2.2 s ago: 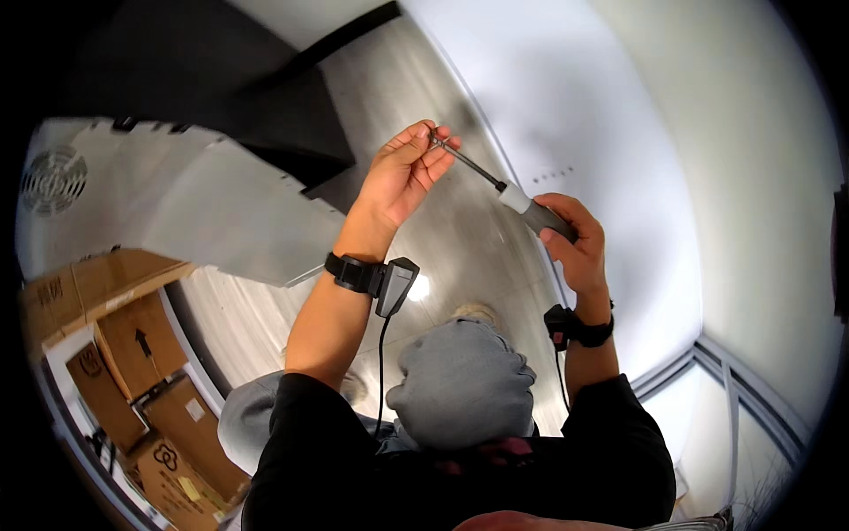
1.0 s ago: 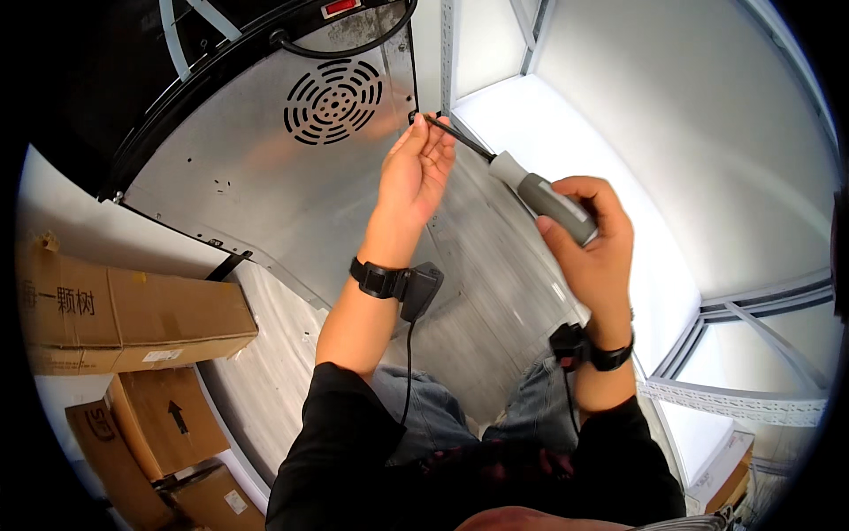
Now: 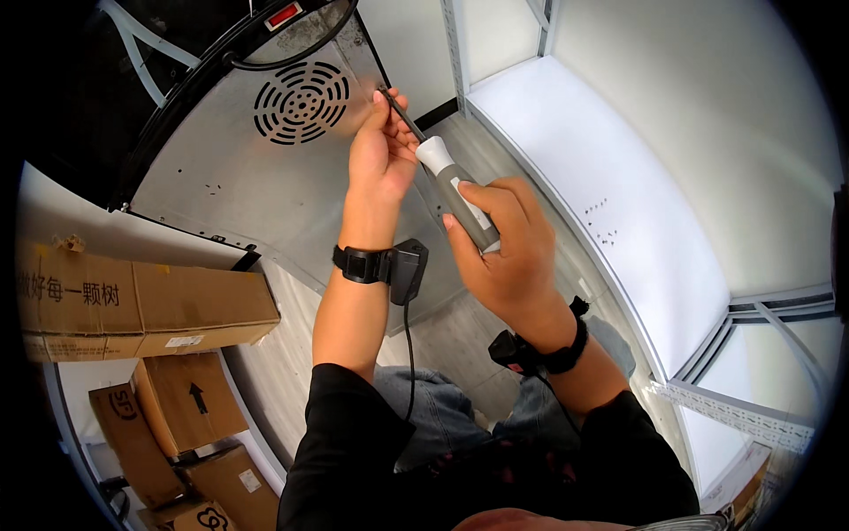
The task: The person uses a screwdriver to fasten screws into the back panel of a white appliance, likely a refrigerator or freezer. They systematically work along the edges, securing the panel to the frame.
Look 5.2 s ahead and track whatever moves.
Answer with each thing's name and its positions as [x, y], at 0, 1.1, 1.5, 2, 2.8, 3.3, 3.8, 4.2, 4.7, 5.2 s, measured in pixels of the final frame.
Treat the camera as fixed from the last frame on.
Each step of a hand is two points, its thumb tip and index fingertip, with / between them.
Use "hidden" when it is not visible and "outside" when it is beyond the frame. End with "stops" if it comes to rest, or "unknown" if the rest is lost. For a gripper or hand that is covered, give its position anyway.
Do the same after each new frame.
gray and white screwdriver: [435, 155] [432, 142] [435, 143] [427, 142] [428, 150] [478, 147] [648, 219] [638, 270] [628, 264] [588, 241]
small metal screw: hidden hidden hidden hidden hidden hidden hidden hidden [601, 214] [529, 198]
left hand: [376, 97]/[393, 92] [384, 102]/[400, 100] [391, 103]/[406, 98] [391, 104]/[404, 92] [389, 101]/[405, 92] [431, 109]/[432, 109] [626, 194]/[624, 189] [609, 231]/[606, 224] [596, 208]/[598, 211] [522, 197]/[529, 197]
right hand: [458, 218]/[469, 187] [454, 224]/[490, 169] [458, 204]/[500, 155] [438, 234]/[483, 180] [450, 226]/[486, 189] [526, 185]/[537, 172] [662, 241]/[656, 241] [645, 286]/[640, 286] [638, 282]/[637, 272] [612, 253]/[605, 243]

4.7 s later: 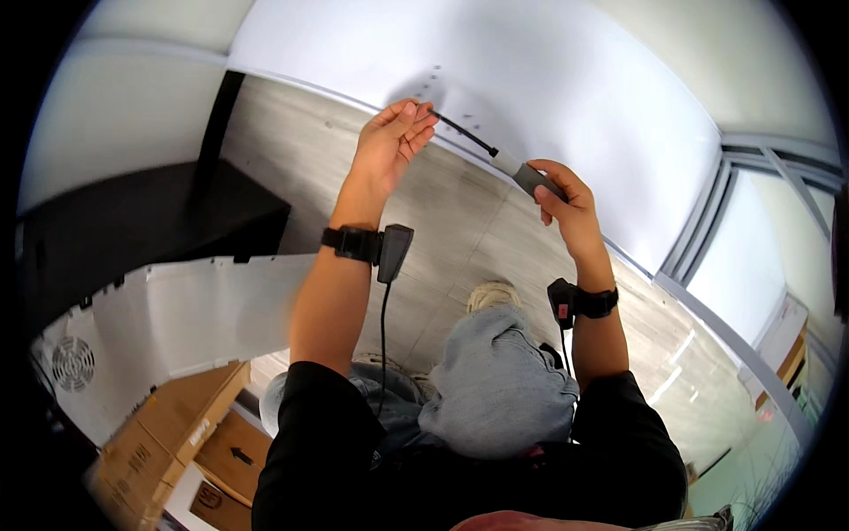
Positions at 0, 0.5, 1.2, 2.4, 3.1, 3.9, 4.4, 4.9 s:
gray and white screwdriver: [507, 162] [364, 212] [127, 349] [168, 310] [159, 315] [150, 324] stops
small metal screw: [424, 108] [277, 186] [147, 226] [140, 211] [110, 284] [109, 292] stops
left hand: [409, 104]/[418, 105] [250, 211]/[253, 209] [123, 280]/[125, 275] [122, 266]/[124, 257] [124, 273]/[127, 265] [121, 282]/[128, 280] stops
right hand: [535, 187]/[530, 166] [406, 218]/[395, 199] [155, 376]/[131, 341] [195, 363]/[186, 337] [189, 373]/[169, 343] [184, 377]/[169, 353] [186, 382]/[174, 359] [180, 391]/[176, 357]

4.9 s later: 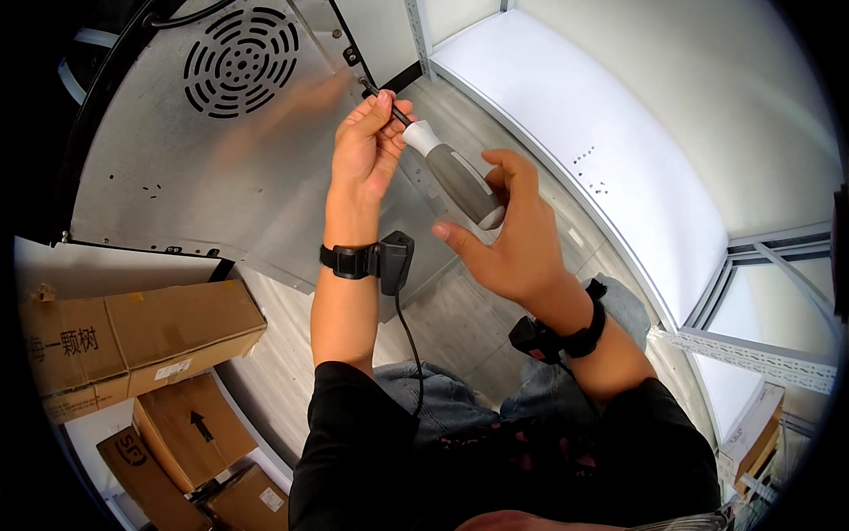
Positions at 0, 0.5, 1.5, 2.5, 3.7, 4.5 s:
gray and white screwdriver: [421, 137] [414, 142] [461, 140] [641, 227] [538, 187] [435, 135]
small metal screw: hidden hidden hidden hidden [455, 155] [370, 132]
left hand: [377, 95]/[389, 96] [378, 95]/[390, 98] [415, 95]/[424, 105] [595, 192]/[593, 186] [448, 158]/[454, 152] [364, 132]/[374, 125]
right hand: [446, 208]/[485, 173] [452, 202]/[472, 194] [499, 177]/[503, 169] [650, 246]/[645, 242] [572, 199]/[562, 190] [493, 144]/[490, 122]

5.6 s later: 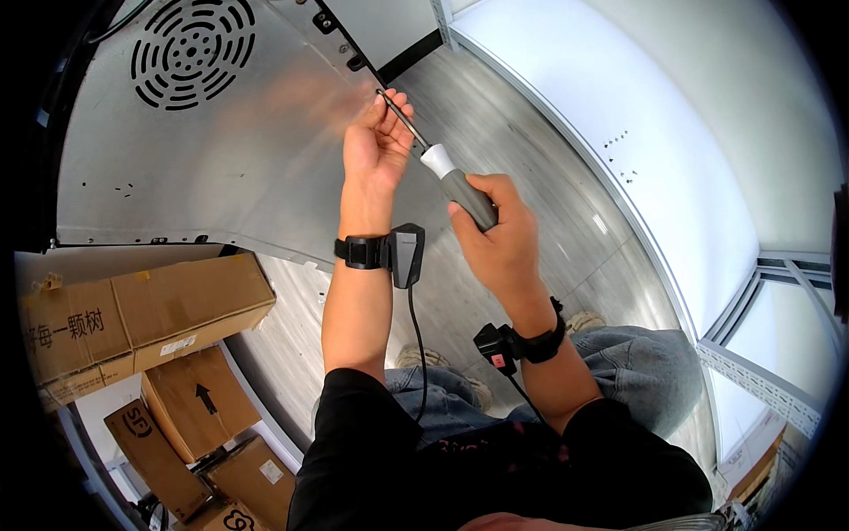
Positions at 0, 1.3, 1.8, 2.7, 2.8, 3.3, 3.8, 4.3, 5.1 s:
gray and white screwdriver: [438, 161] [431, 153] [426, 151] [429, 152] [428, 152] [438, 153] [483, 57] [696, 120] [668, 225]
left hand: [376, 99]/[388, 93] [386, 105]/[401, 99] [382, 102]/[396, 99] [381, 100]/[390, 107] [380, 100]/[389, 107] [388, 104]/[396, 111] [442, 105]/[451, 102] [579, 143]/[580, 141] [609, 175]/[608, 168]
right hand: [456, 207]/[472, 185] [465, 189]/[469, 183] [473, 189]/[469, 176] [471, 184]/[466, 206] [471, 183]/[466, 207] [485, 181]/[480, 205] [571, 68]/[576, 115] [738, 146]/[728, 160] [675, 253]/[669, 238]

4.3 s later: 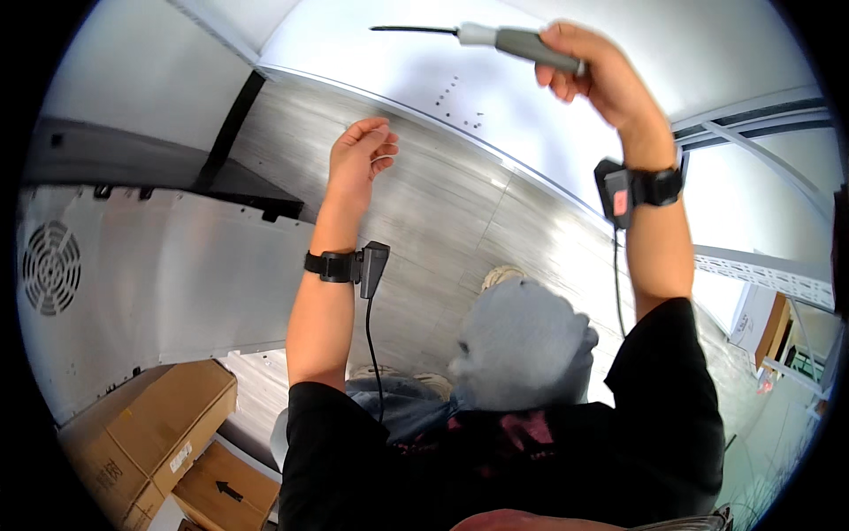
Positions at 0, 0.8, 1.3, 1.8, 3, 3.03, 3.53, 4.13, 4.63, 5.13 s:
gray and white screwdriver: [478, 36] [540, 150] [492, 168] [464, 181] [358, 231] [355, 235] [346, 262] [330, 262] stops
small metal screw: hidden hidden [423, 146] [394, 166] [334, 255] [335, 257] [319, 260] [299, 240] stops
left hand: [381, 127]/[385, 123] [458, 129]/[454, 122] [417, 148]/[421, 146] [386, 169]/[390, 164] [332, 257]/[336, 253] [332, 261]/[336, 257] [316, 261]/[318, 259] [296, 240]/[289, 239] stops
right hand: [548, 34]/[545, 57] [559, 175]/[549, 162] [525, 185]/[509, 167] [503, 195]/[482, 179] [382, 219]/[380, 209] [374, 225]/[374, 215] [366, 266]/[365, 258] [344, 278]/[345, 266] [340, 273]/[340, 262] [339, 273]/[339, 264]

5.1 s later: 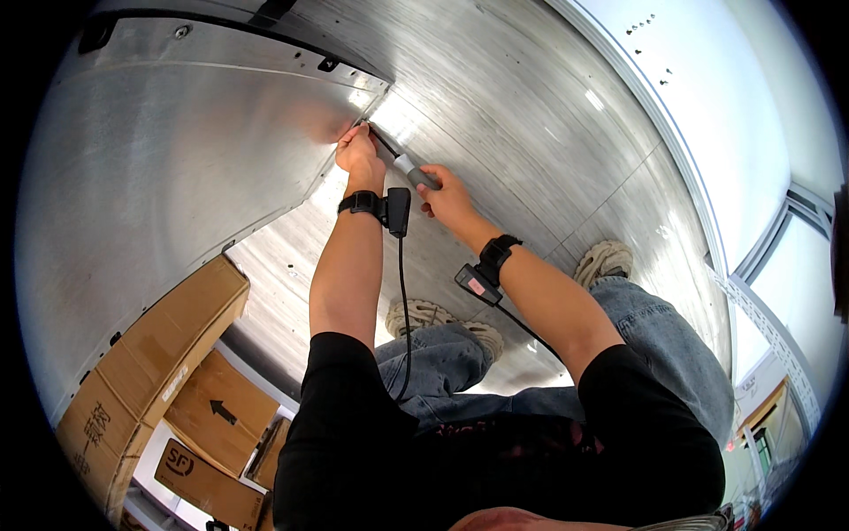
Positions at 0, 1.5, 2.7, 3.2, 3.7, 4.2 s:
right hand: [420, 187]/[420, 174] [425, 179]/[434, 182] [425, 178]/[432, 188] [426, 176]/[433, 184] [423, 181]/[432, 186] [435, 171]/[431, 189]

